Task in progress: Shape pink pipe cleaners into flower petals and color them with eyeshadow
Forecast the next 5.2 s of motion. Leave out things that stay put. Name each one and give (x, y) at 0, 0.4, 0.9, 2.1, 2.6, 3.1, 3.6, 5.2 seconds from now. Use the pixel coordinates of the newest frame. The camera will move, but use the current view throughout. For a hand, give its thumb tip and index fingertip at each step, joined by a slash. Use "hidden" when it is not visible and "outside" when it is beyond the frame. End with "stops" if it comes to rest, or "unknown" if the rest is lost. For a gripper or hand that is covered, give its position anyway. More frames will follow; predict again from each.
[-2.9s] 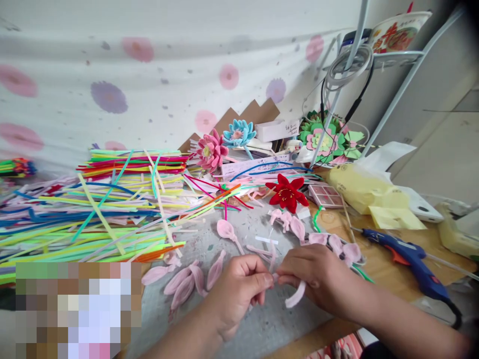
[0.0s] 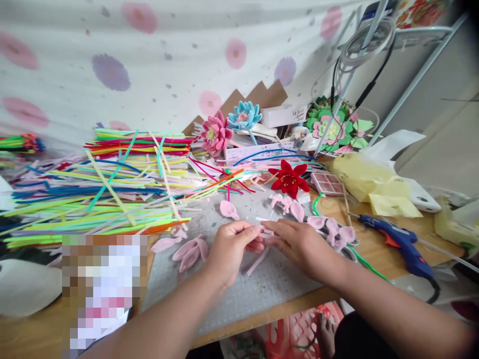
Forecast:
short pink pipe cleaner pieces: (264, 239) (265, 241) (275, 241) (265, 227) (264, 243) (276, 224) (269, 231) (251, 226)
left hand: (263, 227)/(263, 234) (268, 238)/(267, 246) (273, 246)/(272, 255) (252, 227)/(248, 239) (253, 241)/(255, 246) (267, 233)/(267, 238) (258, 220)/(256, 227) (244, 214)/(242, 229)
right hand: (270, 240)/(261, 229) (277, 239)/(269, 240) (281, 238)/(280, 241) (283, 219)/(285, 223) (278, 237)/(272, 240) (287, 217)/(289, 219) (276, 227)/(269, 230) (245, 166)/(242, 167)

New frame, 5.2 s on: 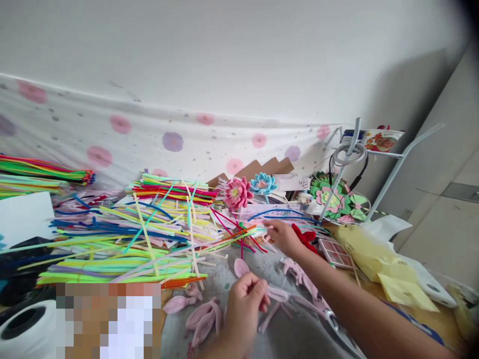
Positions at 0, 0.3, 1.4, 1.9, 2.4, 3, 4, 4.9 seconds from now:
short pink pipe cleaner pieces: (275, 297) (275, 297) (267, 312) (264, 313) (270, 308) (272, 309) (271, 312) (276, 308)
pink pipe cleaner lotus flower: (237, 192) (237, 194) (156, 152) (151, 181) (168, 182) (178, 182) (200, 151) (198, 158)
left hand: (270, 281)/(267, 299) (267, 282)/(264, 299) (258, 287)/(258, 294) (259, 286)/(259, 295) (259, 285)/(257, 296) (261, 281)/(259, 294) (263, 286)/(262, 293) (266, 287)/(265, 297)
right hand: (265, 229)/(262, 228) (239, 202)/(240, 197) (163, 170)/(170, 175) (149, 192)/(159, 194) (174, 185)/(181, 185) (187, 185)/(190, 189) (195, 177)/(195, 182) (198, 182)/(207, 184)

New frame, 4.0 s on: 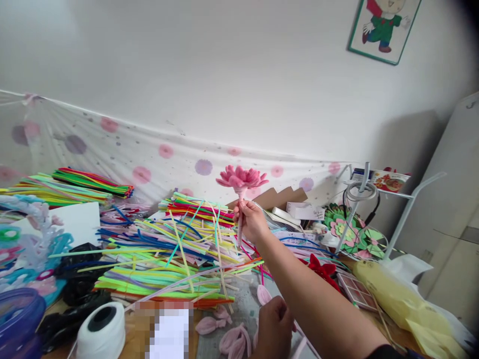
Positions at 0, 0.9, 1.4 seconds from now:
pink pipe cleaner lotus flower: (242, 181) (240, 186) (247, 202)
right hand: (239, 202)/(237, 206) (242, 206)/(247, 208) (255, 209)/(256, 209)

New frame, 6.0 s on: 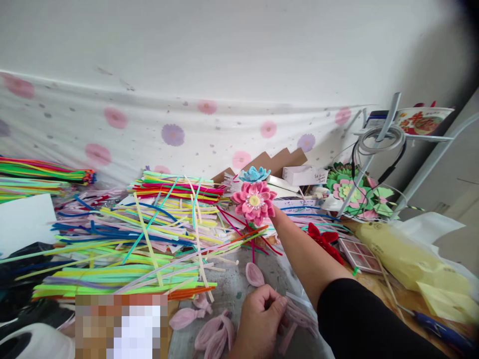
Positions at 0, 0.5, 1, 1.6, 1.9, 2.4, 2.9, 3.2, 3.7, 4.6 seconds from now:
short pink pipe cleaner pieces: (298, 317) (296, 318) (298, 316) (300, 317) (298, 317) (299, 315) (321, 327) (322, 325) (320, 323) outside
blue pipe cleaner lotus flower: (254, 176) (289, 177) (291, 182) (256, 184) (245, 190) stops
left hand: (284, 300)/(283, 311) (285, 297)/(282, 310) (287, 296)/(284, 312) (290, 298)/(282, 311) (287, 298)/(282, 310) (281, 288)/(279, 303) (310, 314)/(307, 328) (309, 312)/(306, 329) (308, 314)/(307, 332) outside

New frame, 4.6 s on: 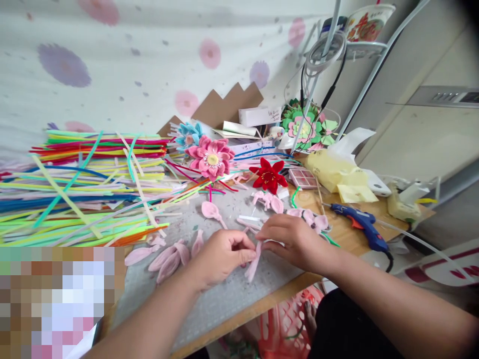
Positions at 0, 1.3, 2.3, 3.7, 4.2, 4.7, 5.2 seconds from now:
short pink pipe cleaner pieces: (254, 251) (251, 238) stops
long pink pipe cleaner: hidden (230, 182) (250, 167) (230, 192) (247, 193) (262, 217) (268, 230)
left hand: (257, 253)/(256, 257) (229, 227)/(233, 233) (229, 219)/(221, 195) (241, 223)/(237, 240) (248, 228)/(247, 244) (259, 239)/(254, 256) (265, 262)/(264, 272)
right hand: (261, 245)/(256, 242) (239, 187)/(240, 187) (286, 186)/(277, 192) (240, 257)/(242, 253) (262, 207)/(256, 203) (268, 200)/(270, 211) (289, 201)/(284, 208)

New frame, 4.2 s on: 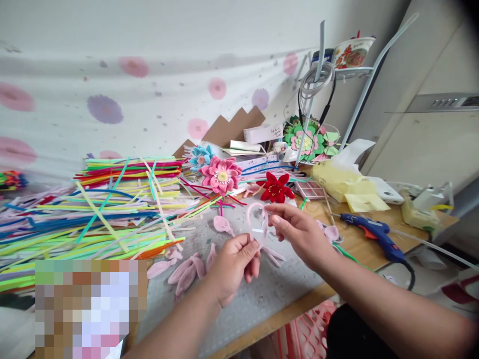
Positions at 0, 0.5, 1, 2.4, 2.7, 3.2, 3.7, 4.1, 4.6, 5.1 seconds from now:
long pink pipe cleaner: (256, 206) (272, 229) (277, 240) (289, 264) (286, 269) (280, 274) (263, 281) (263, 281) (241, 256) (240, 253)
cluster of pink pipe cleaner petals: (329, 233) (329, 233) (329, 233) (329, 233) (329, 233) (329, 233) (329, 233) (329, 233) (329, 233) (303, 223)
left hand: (260, 239)/(259, 255) (270, 250)/(267, 267) (278, 272)/(278, 283) (286, 302)/(278, 324) (285, 308)/(277, 327) (285, 281)/(295, 277) (278, 258)/(271, 266) (285, 265)/(275, 269) (252, 231)/(245, 234) (251, 230)/(245, 234)
right hand: (271, 219)/(265, 215) (276, 213)/(279, 223) (294, 213)/(290, 219) (303, 229)/(293, 232) (304, 228)/(306, 237) (286, 240)/(288, 247) (273, 251)/(274, 254) (272, 258)/(275, 262) (329, 241)/(307, 219) (305, 231)/(298, 222)

